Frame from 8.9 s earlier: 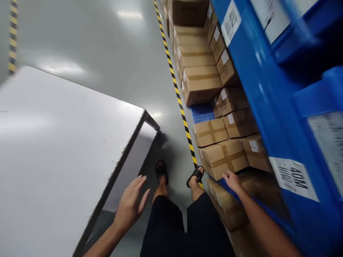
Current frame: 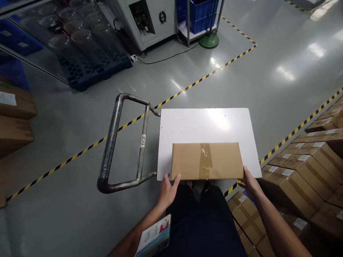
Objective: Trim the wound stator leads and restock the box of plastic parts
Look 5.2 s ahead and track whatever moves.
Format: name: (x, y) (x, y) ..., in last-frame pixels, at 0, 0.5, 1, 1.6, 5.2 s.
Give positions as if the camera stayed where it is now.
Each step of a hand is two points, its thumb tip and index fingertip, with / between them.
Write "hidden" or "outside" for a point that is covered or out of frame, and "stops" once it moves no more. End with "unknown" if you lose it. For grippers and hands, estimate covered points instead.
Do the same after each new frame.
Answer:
white-topped metal push cart: (206, 139) (206, 139) (204, 140) (201, 137) (218, 176)
taped brown cardboard box: (206, 161) (207, 134) (206, 115) (211, 109) (221, 171)
left hand: (178, 174)/(175, 174) (189, 128)/(181, 117) (193, 124)/(185, 116) (200, 111)/(191, 103) unknown
right hand: (242, 165)/(236, 167) (242, 132)/(245, 131) (253, 164)/(259, 164) (239, 162)/(242, 164) outside

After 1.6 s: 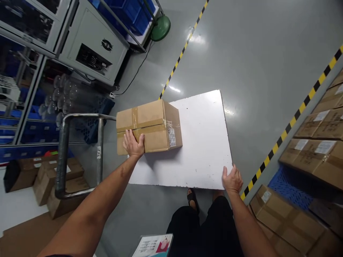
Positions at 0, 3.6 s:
white-topped metal push cart: (182, 145) (194, 201)
taped brown cardboard box: (147, 128) (171, 211)
right hand: (225, 166)/(233, 164) outside

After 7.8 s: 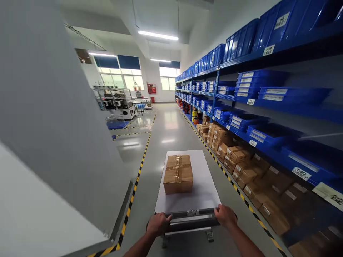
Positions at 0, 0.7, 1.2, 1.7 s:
white-topped metal push cart: (186, 182) (181, 135) (179, 123) (178, 116)
left hand: (170, 207)/(167, 214) (174, 142)/(173, 146) (175, 128)/(174, 131) (175, 119)/(174, 121)
right hand: (213, 208)/(217, 212) (195, 145)/(198, 146) (191, 130)/(192, 130) (188, 120)/(189, 121)

